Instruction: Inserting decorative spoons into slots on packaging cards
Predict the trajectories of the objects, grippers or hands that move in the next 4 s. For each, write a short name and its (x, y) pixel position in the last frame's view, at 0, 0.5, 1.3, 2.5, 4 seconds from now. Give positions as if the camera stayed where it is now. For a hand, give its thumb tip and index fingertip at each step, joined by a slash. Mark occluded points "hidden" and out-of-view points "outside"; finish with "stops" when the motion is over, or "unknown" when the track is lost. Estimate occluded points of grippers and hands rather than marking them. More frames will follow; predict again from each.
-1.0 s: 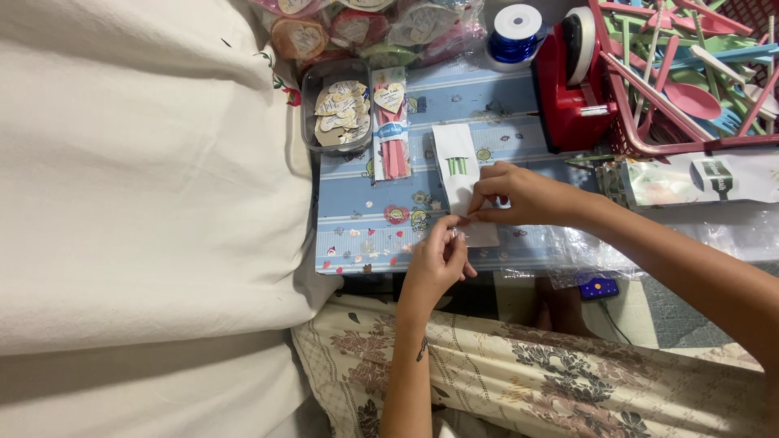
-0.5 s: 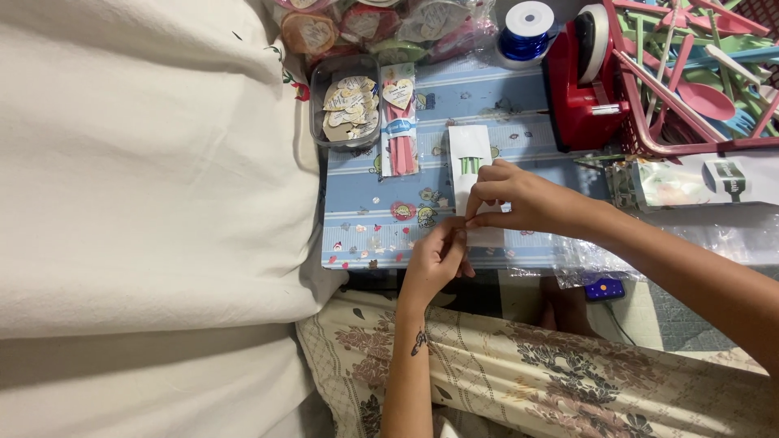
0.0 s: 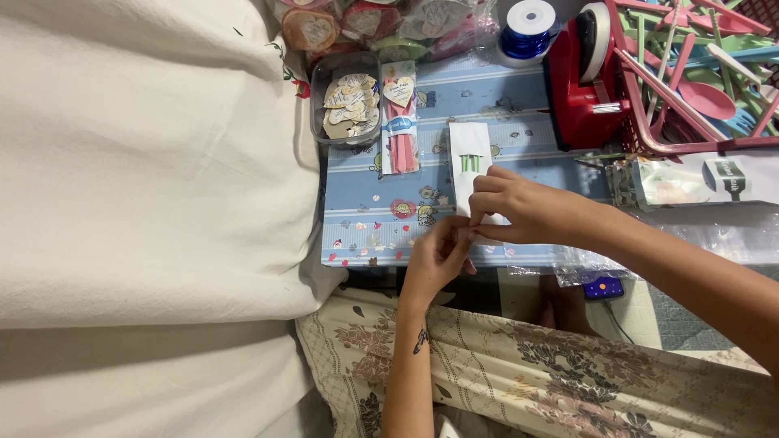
right hand: (473, 233)/(483, 225) (484, 233)/(496, 230) (475, 240)/(483, 231) (470, 237)/(476, 237) (487, 210)/(485, 202)

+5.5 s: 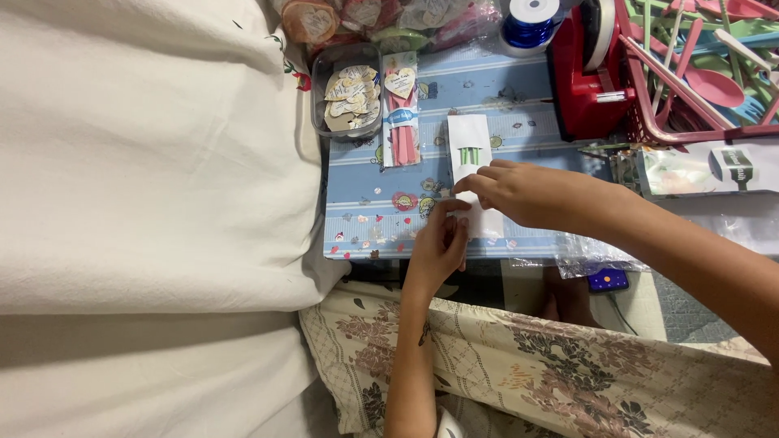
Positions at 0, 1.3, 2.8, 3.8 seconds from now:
packaged card with green cutlery: (475, 176) (477, 179) (452, 132) (432, 107)
left hand: (462, 224)/(469, 210) (463, 225)/(473, 213) (454, 219)/(437, 182) (452, 208)/(443, 182)
right hand: (483, 205)/(475, 197) (488, 191)/(456, 160) (475, 141)/(470, 107) (441, 132)/(445, 83)

